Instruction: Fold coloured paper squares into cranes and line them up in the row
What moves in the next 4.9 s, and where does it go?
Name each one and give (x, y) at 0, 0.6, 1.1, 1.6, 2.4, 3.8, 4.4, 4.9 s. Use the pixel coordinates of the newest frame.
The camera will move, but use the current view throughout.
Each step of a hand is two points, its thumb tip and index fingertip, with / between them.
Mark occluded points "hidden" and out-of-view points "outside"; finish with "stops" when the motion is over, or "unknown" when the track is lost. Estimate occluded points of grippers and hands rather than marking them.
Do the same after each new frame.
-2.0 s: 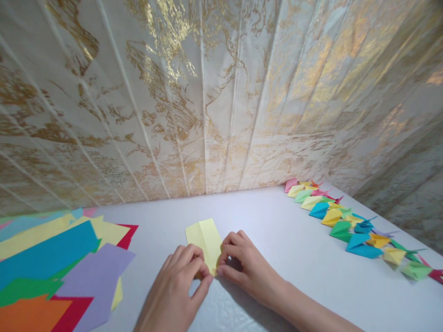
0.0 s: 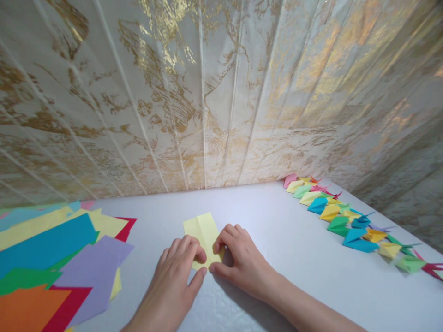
pale yellow folded paper: (204, 237) (204, 236) (205, 236) (205, 237) (207, 239) (216, 240) stops
left hand: (198, 267)/(203, 267) (204, 262)/(205, 270) (201, 264)/(206, 268) (200, 268)/(209, 265) (211, 255)/(204, 279) (193, 287)/(214, 272) (196, 287)/(216, 275) (206, 290)/(219, 274)
right hand: (213, 267)/(216, 256) (217, 258)/(216, 261) (217, 256)/(215, 257) (227, 259)/(216, 254) (223, 249)/(214, 241) (220, 269)/(219, 272) (217, 256)/(220, 256) (220, 252)/(225, 253)

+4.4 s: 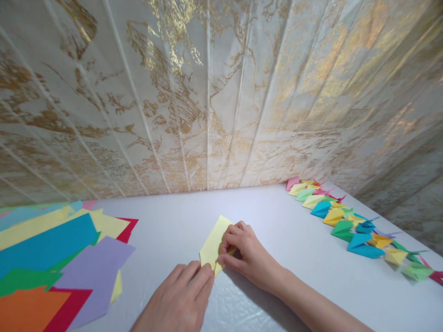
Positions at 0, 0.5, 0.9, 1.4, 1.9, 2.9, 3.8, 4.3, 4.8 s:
left hand: (199, 292)/(218, 279) (208, 295)/(221, 278) (205, 297)/(220, 277) (206, 297)/(222, 278) (209, 300)/(221, 279) (207, 293)/(221, 282) (204, 299)/(222, 281) (201, 300)/(223, 270) (202, 297)/(223, 272)
right hand: (219, 260)/(223, 260) (222, 256)/(228, 256) (221, 257)/(228, 256) (222, 257)/(230, 257) (221, 256)/(230, 256) (225, 254)/(230, 255) (250, 234)/(242, 232) (226, 267)/(221, 257) (228, 272)/(222, 258)

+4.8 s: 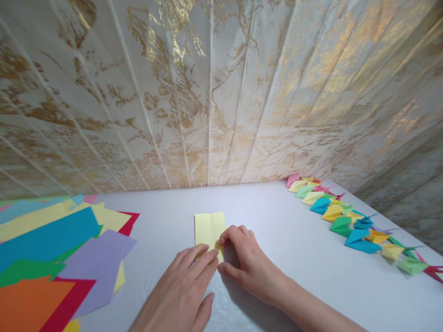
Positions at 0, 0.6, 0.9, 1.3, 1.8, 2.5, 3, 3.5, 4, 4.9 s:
pale yellow folded paper: (210, 236) (181, 248) (182, 245) (201, 260) (203, 259) (203, 258) (198, 266) (197, 267) (197, 267) (198, 252)
left hand: (202, 288)/(223, 265) (207, 282)/(212, 279) (206, 271)/(208, 280) (200, 265)/(199, 277) (199, 260)/(198, 271) (202, 263)/(200, 272) (201, 268)/(199, 271) (198, 269)/(197, 270) (199, 269)/(198, 270) (162, 248)/(179, 250)
right hand: (228, 265)/(222, 251) (224, 271)/(215, 275) (214, 277)/(216, 276) (218, 267)/(218, 270) (220, 266)/(215, 266) (221, 268)/(212, 270) (218, 287)/(215, 286) (219, 288)/(216, 287) (219, 292)/(209, 287) (213, 298)/(220, 295)

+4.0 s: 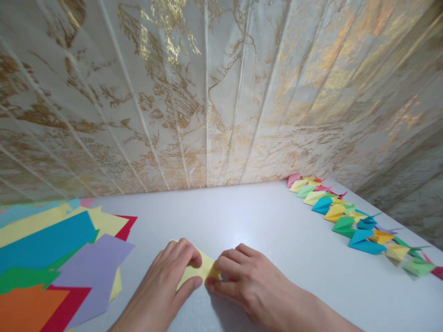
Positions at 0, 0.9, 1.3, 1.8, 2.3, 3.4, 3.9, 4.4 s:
pale yellow folded paper: (196, 271) (197, 255) (199, 255) (203, 253) (201, 254) (201, 245) stops
left hand: (198, 273)/(198, 275) (160, 252)/(177, 254) (191, 298)/(190, 265) unknown
right hand: (219, 298)/(209, 292) (213, 303)/(220, 301) (212, 304)/(218, 301) (231, 281)/(208, 278) (222, 272)/(210, 275) (210, 260)/(215, 262) (210, 256)/(215, 259) (209, 265)/(213, 253)

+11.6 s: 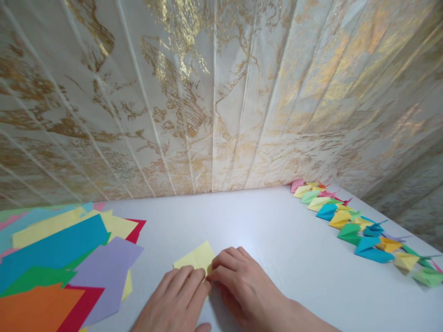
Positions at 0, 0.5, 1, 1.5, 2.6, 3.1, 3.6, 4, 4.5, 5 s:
right hand: (221, 292)/(207, 289) (216, 293)/(206, 289) (218, 285)/(208, 288) (207, 287)/(205, 292) (224, 282)/(212, 282) (210, 285)/(208, 290) (209, 295)/(205, 291) (208, 288)/(207, 292) (217, 283)/(209, 293) (217, 288)/(205, 294)

